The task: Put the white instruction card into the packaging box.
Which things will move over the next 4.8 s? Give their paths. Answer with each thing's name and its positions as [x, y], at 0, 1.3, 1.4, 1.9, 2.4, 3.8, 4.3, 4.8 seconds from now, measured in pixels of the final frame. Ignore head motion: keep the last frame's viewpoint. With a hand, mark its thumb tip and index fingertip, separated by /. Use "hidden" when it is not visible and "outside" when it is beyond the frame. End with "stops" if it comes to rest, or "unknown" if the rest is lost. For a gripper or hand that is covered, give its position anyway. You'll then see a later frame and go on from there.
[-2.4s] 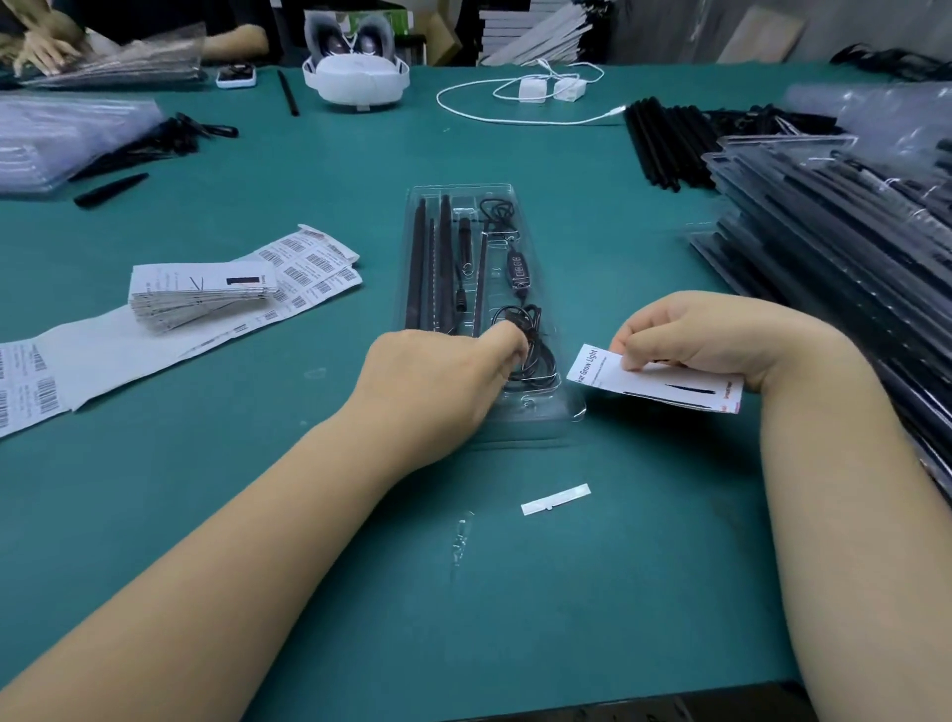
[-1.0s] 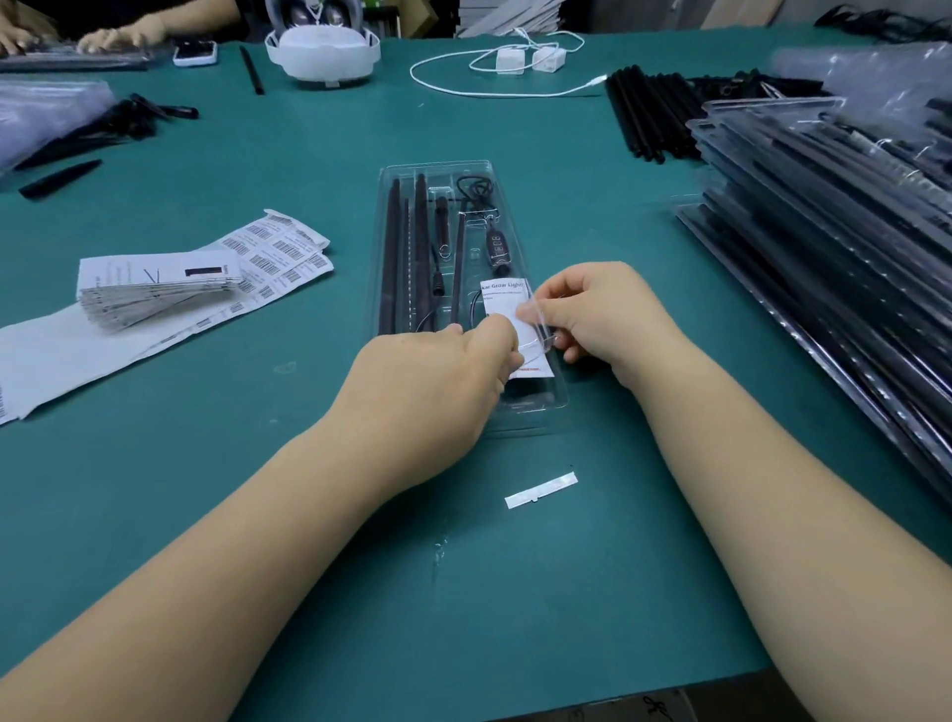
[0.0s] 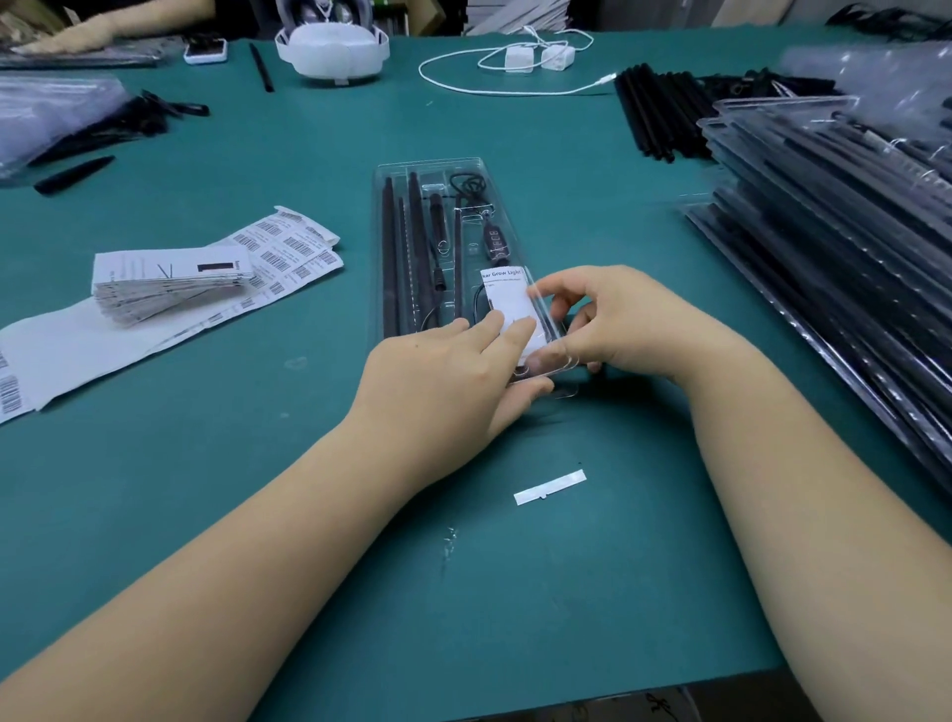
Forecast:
white instruction card: [512, 305] [500, 299] [497, 297] [490, 293] [490, 298] [493, 304] [515, 331] [528, 359]
clear plastic package with grow light: [454, 275] [444, 270] [443, 268] [443, 269] [439, 268] [438, 270] [466, 291] [481, 300]
left hand: [543, 368]/[514, 326] [543, 373]/[513, 335] [546, 370]/[525, 328] [539, 371]/[532, 325] [546, 380]/[543, 318] [537, 409]/[528, 337] [533, 431]/[517, 397] [559, 474]/[536, 313]
right hand: [518, 366]/[515, 295] [522, 341]/[507, 275] [522, 340]/[502, 273] [517, 324]/[507, 270] [534, 308]/[548, 333] [536, 327]/[559, 362] [543, 300]/[548, 329] [544, 292]/[558, 325]

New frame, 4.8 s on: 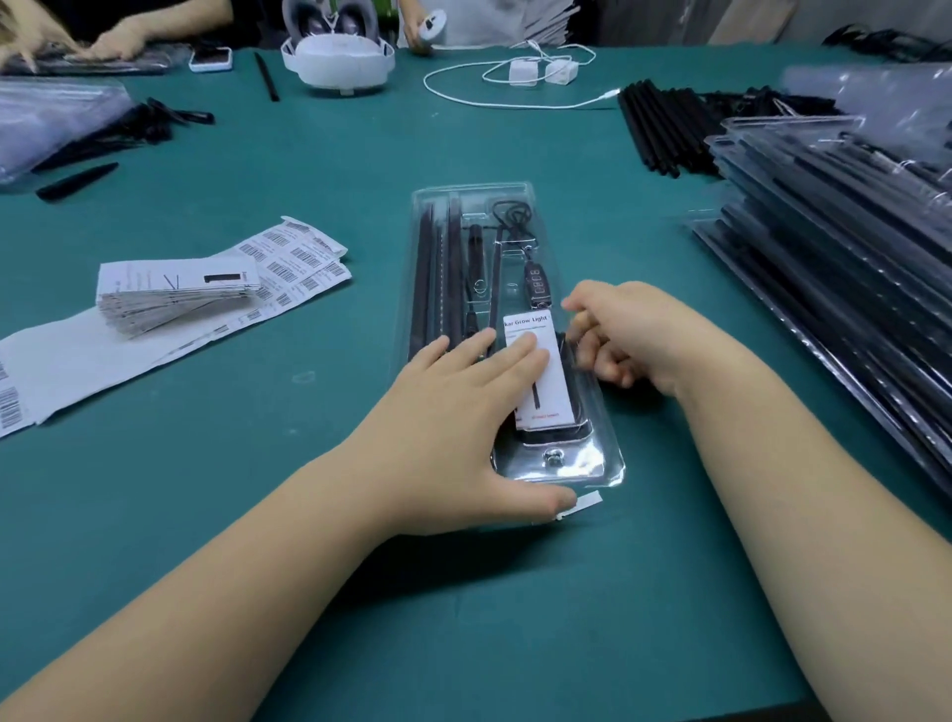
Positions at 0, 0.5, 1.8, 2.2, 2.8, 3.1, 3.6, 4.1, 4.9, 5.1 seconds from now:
white instruction card: [541, 375] [539, 421] [559, 316] [571, 309] [585, 293] [580, 288] [575, 297] [545, 223] [491, 230] [518, 247]
clear plastic package with grow light: [494, 316] [481, 362] [530, 282] [540, 277] [555, 269] [551, 262] [548, 265] [541, 212] [569, 245] [590, 263]
left hand: [577, 496]/[550, 330] [556, 379]/[528, 328] [531, 372]/[527, 358] [544, 354]/[546, 358] [571, 334]/[559, 348] [567, 332]/[554, 342] [559, 351]/[545, 368] [525, 291]/[517, 308] [420, 260]/[437, 267] [480, 289]/[497, 304]
right hand: [555, 307]/[570, 341] [525, 336]/[574, 375] [600, 275]/[615, 304] [614, 268]/[628, 297] [596, 252]/[595, 311] [595, 257]/[602, 306] [590, 263]/[589, 298] [632, 203]/[578, 284] [606, 230]/[588, 242] [629, 232]/[623, 242]

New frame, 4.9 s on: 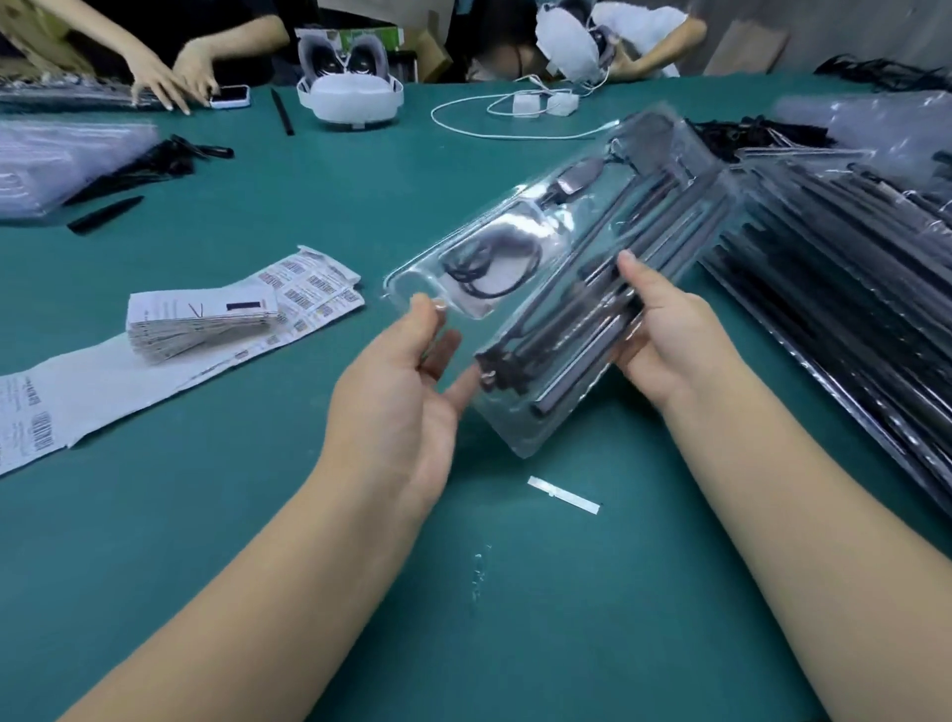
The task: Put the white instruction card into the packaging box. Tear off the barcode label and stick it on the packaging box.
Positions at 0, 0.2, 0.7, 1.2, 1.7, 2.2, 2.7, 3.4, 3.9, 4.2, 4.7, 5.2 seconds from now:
white instruction card: [498, 262] [523, 278] [534, 338] [552, 328] [511, 374] [491, 373] [437, 343] [483, 389] [503, 457] [495, 474] [444, 478] [444, 478]
clear plastic package with grow light: [573, 275] [592, 291] [589, 317] [606, 319] [560, 345] [543, 339] [487, 306] [531, 354] [555, 409] [553, 418] [585, 433] [585, 433]
mostly empty barcode label sheet: [137, 375] [137, 375] [137, 375] [137, 375] [137, 375] [137, 375] [137, 375] [137, 375] [137, 375] [137, 375] [137, 375] [183, 385]
stack of white instruction cards: [201, 316] [201, 316] [201, 316] [201, 316] [201, 316] [201, 316] [201, 316] [201, 316] [201, 316] [201, 316] [223, 309] [219, 317]
left hand: [433, 291]/[449, 299] [489, 318]/[505, 333] [536, 436]/[530, 432] [532, 360]/[543, 385] [521, 366]/[524, 383] [499, 370]/[506, 374] [443, 331]/[448, 343] [491, 371]/[483, 396] [520, 444]/[463, 440] [494, 437]/[438, 433] [261, 332]/[234, 285] [249, 338]/[246, 329]
right hand: [607, 259]/[591, 271] [629, 260]/[624, 269] [623, 272]/[621, 277] [631, 269]/[620, 280] [596, 289]/[602, 287] [574, 292]/[572, 311] [537, 323]/[546, 318] [539, 345]/[569, 331] [562, 400]/[587, 324] [564, 417]/[591, 335] [442, 291]/[452, 300] [334, 284]/[355, 283]

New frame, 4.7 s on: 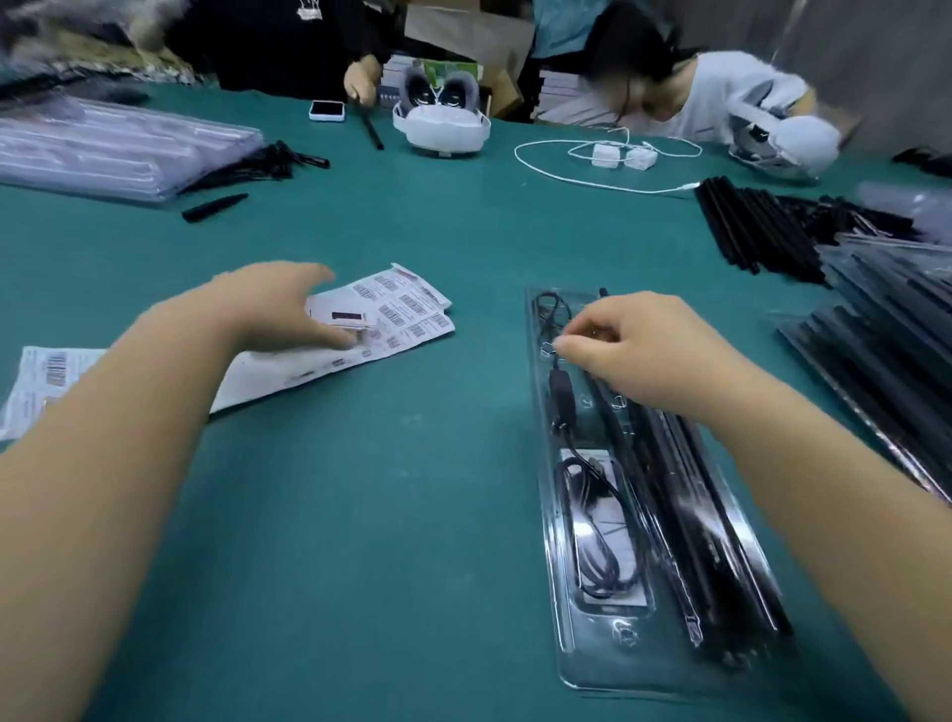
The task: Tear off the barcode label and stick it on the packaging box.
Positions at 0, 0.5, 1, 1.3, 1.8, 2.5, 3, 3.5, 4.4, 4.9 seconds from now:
mostly empty barcode label sheet: [268, 375] [281, 383] [391, 317] [475, 304] [530, 519] [582, 550] [576, 542] [559, 551] [439, 511] [480, 550]
small barcode label: hidden hidden hidden hidden hidden [647, 439] [621, 383] [610, 376] [682, 323] [596, 372]
stack of white instruction cards: [330, 317] [328, 325] [318, 321] [322, 321] [315, 330] [307, 338] stops
left hand: [357, 343]/[335, 294] [345, 347]/[342, 337] [328, 337]/[326, 333] [319, 340]/[324, 325] [358, 315]/[322, 298] [610, 432]/[625, 441] [564, 368]/[579, 386] [570, 396]/[594, 400] [441, 376]/[417, 294] [593, 399]/[573, 414]
right hand: [550, 334]/[554, 344] [423, 305]/[447, 308] [551, 260]/[538, 266] [667, 276]/[648, 277] [684, 339]/[673, 342] [667, 316]/[662, 332] [588, 389]/[596, 365] [593, 382]/[590, 375] [701, 320]/[693, 327] [589, 402]/[594, 386]

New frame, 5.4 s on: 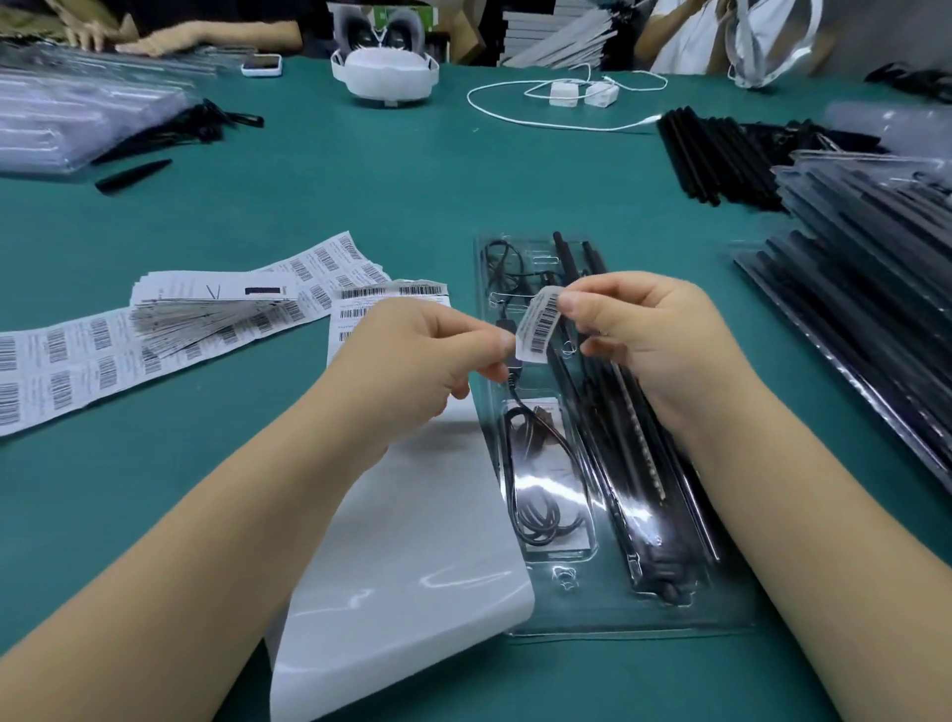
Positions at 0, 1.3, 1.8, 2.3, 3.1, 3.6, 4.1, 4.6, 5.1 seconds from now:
white instruction card: [544, 473] [544, 473] [544, 473] [544, 473] [544, 473] [544, 473] [686, 439] [616, 310] [603, 272]
clear plastic package with grow light: [592, 417] [592, 417] [592, 417] [592, 417] [592, 417] [592, 417] [607, 361] [541, 283] [541, 253]
small barcode label: [538, 325] [504, 264] [506, 265] [505, 264] [508, 264] [512, 264] [473, 290] [460, 291] [447, 257]
left hand: [503, 338]/[525, 350] [574, 443]/[558, 357] [573, 443]/[558, 358] [576, 443]/[560, 361] [570, 439]/[562, 358] [543, 426]/[519, 344] [517, 433]/[493, 327] [538, 477]/[544, 380] [515, 444]/[517, 357]
right hand: [551, 302]/[551, 309] [515, 248]/[513, 255] [495, 236]/[549, 231] [488, 266]/[513, 225] [477, 287]/[467, 241] [548, 605]/[575, 494] [741, 503]/[714, 440] [683, 338]/[636, 292] [583, 285]/[597, 244]

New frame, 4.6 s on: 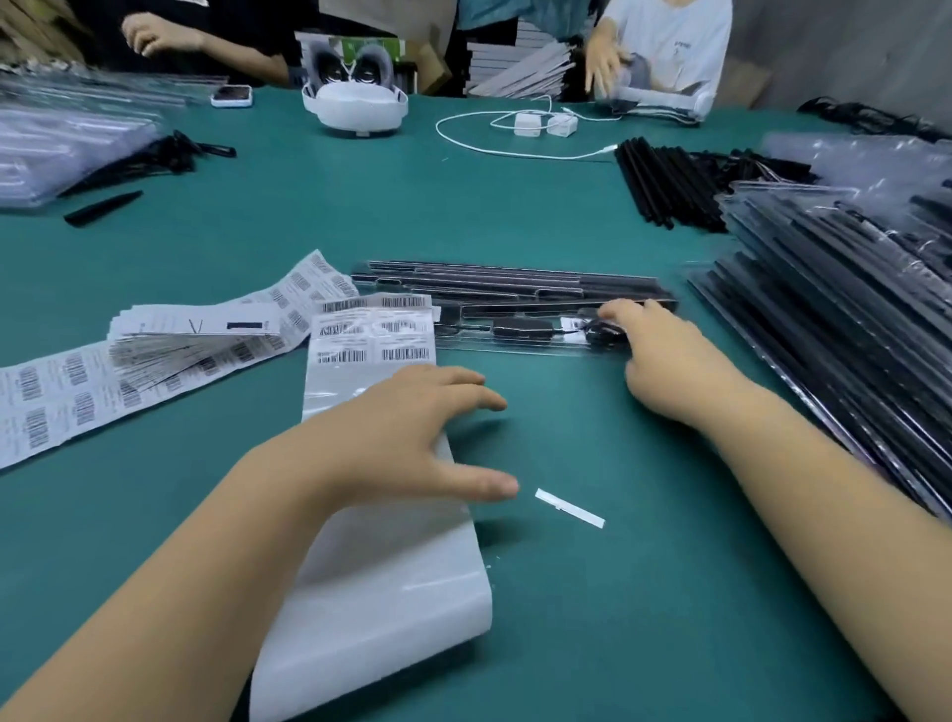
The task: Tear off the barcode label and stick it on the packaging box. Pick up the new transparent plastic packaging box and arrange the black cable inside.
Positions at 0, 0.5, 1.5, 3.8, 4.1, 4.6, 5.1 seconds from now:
white instruction card: [583, 329] [570, 293] [588, 283] hidden hidden hidden hidden
clear plastic package with grow light: [513, 305] [512, 276] [502, 269] stops
mostly empty barcode label sheet: [379, 521] [379, 521] [384, 485] [480, 355] stops
small barcode label: [436, 314] [422, 282] [423, 271] stops
clear plastic package with grow light: hidden hidden hidden [735, 358] [835, 397] [903, 360] outside
left hand: [517, 489]/[519, 398] [494, 459]/[492, 376] [376, 368]/[351, 363] [599, 377]/[616, 401] [760, 380]/[727, 391] [818, 336]/[828, 333] outside
right hand: [645, 353]/[601, 311] [552, 305]/[563, 267] [449, 669]/[419, 647] [774, 486]/[735, 414] [710, 475]/[678, 401] outside outside

